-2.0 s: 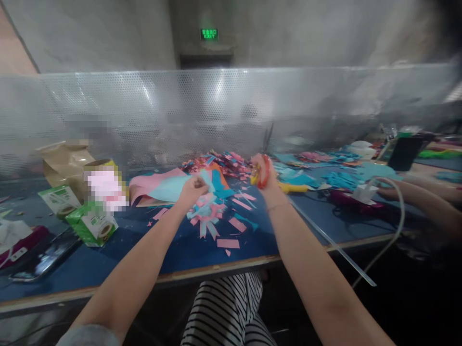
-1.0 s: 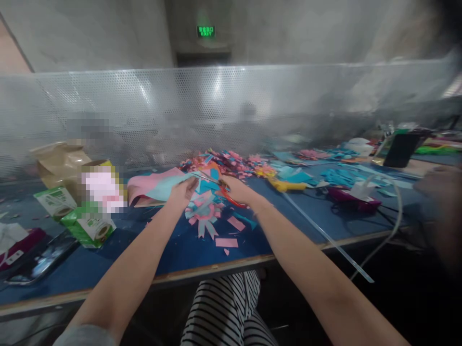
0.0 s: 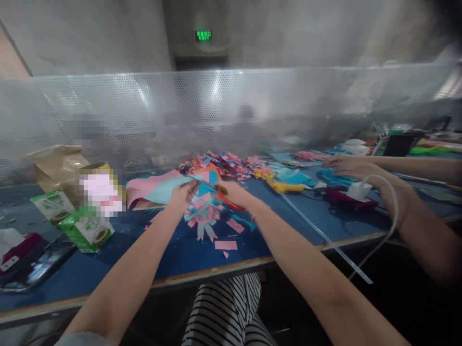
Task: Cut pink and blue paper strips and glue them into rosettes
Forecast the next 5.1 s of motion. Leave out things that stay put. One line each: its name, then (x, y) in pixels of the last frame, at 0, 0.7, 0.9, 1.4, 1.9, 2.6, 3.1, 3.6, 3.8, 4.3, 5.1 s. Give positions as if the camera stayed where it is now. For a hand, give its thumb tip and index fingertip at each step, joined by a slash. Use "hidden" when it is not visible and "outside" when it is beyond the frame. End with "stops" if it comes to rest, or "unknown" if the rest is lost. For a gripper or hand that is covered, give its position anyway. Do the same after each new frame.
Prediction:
orange-handled scissors: (215, 189) (216, 188) (216, 189) (219, 191) (219, 191) (219, 192) (218, 192) (219, 185) (217, 183) (217, 179) (209, 184)
light blue paper strip: (191, 181) (189, 178) (190, 177) (190, 180) (195, 181) (193, 179) (193, 178) (191, 178) (188, 177) (205, 179) (184, 169)
left hand: (197, 181)/(194, 180) (192, 176)/(187, 179) (190, 176)/(186, 179) (194, 181)/(191, 179) (195, 183)/(194, 181) (194, 179)/(190, 185) (192, 178)/(190, 183) (194, 180)/(189, 182) (196, 180)/(190, 180) (210, 187)/(203, 183) (195, 177)/(192, 181)

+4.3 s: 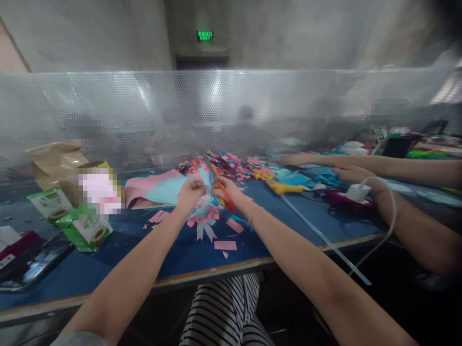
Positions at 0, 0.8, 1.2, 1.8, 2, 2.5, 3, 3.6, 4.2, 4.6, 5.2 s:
orange-handled scissors: (217, 179) (209, 184) stops
light blue paper strip: (205, 179) (184, 168) (184, 169) (187, 168) (187, 168) (188, 167) (190, 168) (189, 169) (190, 169) (188, 171) (190, 173)
left hand: (210, 186)/(202, 182) (195, 177)/(192, 180) (197, 176)/(191, 181) (198, 178)/(194, 181) (198, 177)/(194, 181) (198, 177)/(195, 180) (196, 176)/(192, 178) (198, 177)/(195, 181) (199, 176)/(196, 181) (195, 174)/(190, 179) (200, 177)/(196, 184)
right hand: (210, 192)/(213, 185) (208, 191)/(210, 191) (207, 190)/(210, 194) (206, 191)/(207, 194) (206, 190)/(207, 194) (205, 192)/(215, 195) stops

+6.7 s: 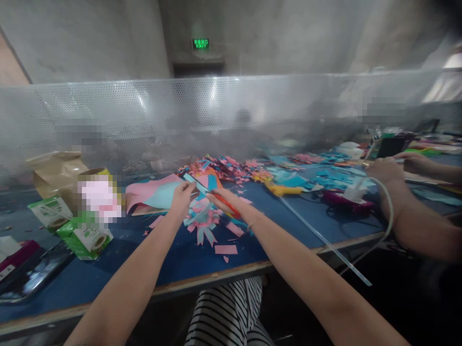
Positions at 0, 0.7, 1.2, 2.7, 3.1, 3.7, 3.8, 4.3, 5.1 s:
orange-handled scissors: (210, 191) (210, 191) (212, 191) hidden (220, 183) (224, 179) (223, 180) (208, 189) (207, 191)
light blue paper strip: (194, 183) (199, 185) (203, 192) (211, 189) (215, 195) (213, 191) (213, 191) (180, 177) (183, 175)
left hand: (198, 182)/(195, 187) (203, 185)/(199, 192) (207, 188)/(202, 194) (215, 197)/(209, 197) (215, 201)/(208, 197) (217, 204)/(212, 201) (218, 203)/(212, 201) (193, 178)/(190, 186) (195, 179)/(192, 186)

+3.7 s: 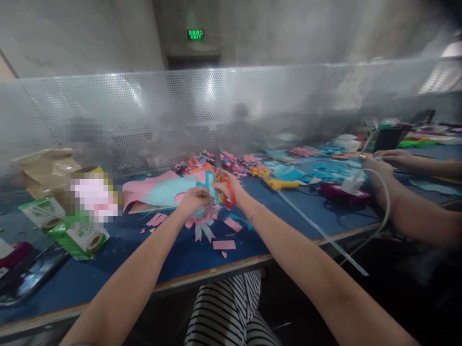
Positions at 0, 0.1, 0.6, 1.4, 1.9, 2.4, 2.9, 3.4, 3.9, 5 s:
orange-handled scissors: (221, 175) (220, 175) (205, 185) (204, 187) (203, 186) (204, 187) (204, 187) (204, 187) (205, 186) (215, 182)
light blue paper strip: (210, 186) (210, 187) (176, 173) (179, 171) (179, 171) (179, 170) (179, 172) (181, 172) (181, 171) (195, 175)
left hand: (215, 200)/(210, 197) (215, 199)/(209, 197) (190, 174)/(187, 182) (191, 175)/(188, 182) (191, 175)/(189, 181) (191, 175)/(189, 182) (190, 176)/(188, 182) (193, 176)/(190, 182) (193, 176)/(190, 181) (194, 183)/(193, 184)
right hand: (208, 183)/(216, 178) (209, 183)/(217, 178) (203, 192)/(208, 193) (200, 196)/(212, 198) (201, 197)/(212, 198) (202, 195)/(213, 198) (200, 197)/(215, 197) (201, 194)/(211, 197) (203, 193)/(213, 198) (211, 190)/(215, 187)

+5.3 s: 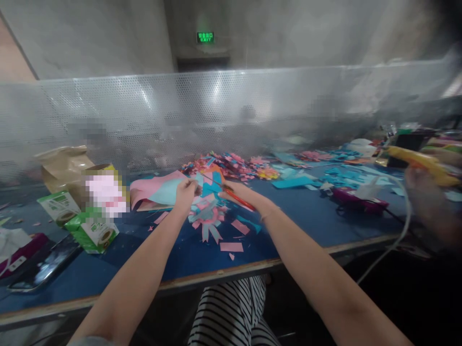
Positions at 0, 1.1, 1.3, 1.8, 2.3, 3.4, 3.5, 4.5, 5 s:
orange-handled scissors: (221, 186) (231, 179) (226, 180) (217, 181) (221, 176) (226, 174) (226, 174) (220, 177) (219, 181)
light blue paper strip: (199, 180) (217, 193) (214, 191) (213, 186) (220, 191) (217, 187) (216, 187) (210, 184) (211, 186)
left hand: (198, 181)/(197, 183) (215, 195)/(214, 195) (214, 194)/(212, 194) (217, 187)/(209, 192) (219, 192)/(212, 193) (219, 192)/(214, 193) (217, 190)/(211, 191) (214, 183)/(206, 185) (214, 183)/(207, 185)
right hand: (219, 195)/(222, 192) (220, 185)/(225, 180) (220, 191)/(221, 186) (219, 196)/(219, 191) (214, 193)/(220, 185) (219, 184)/(223, 180) (218, 184)/(222, 180) (216, 192)/(219, 186) (214, 195)/(217, 187)

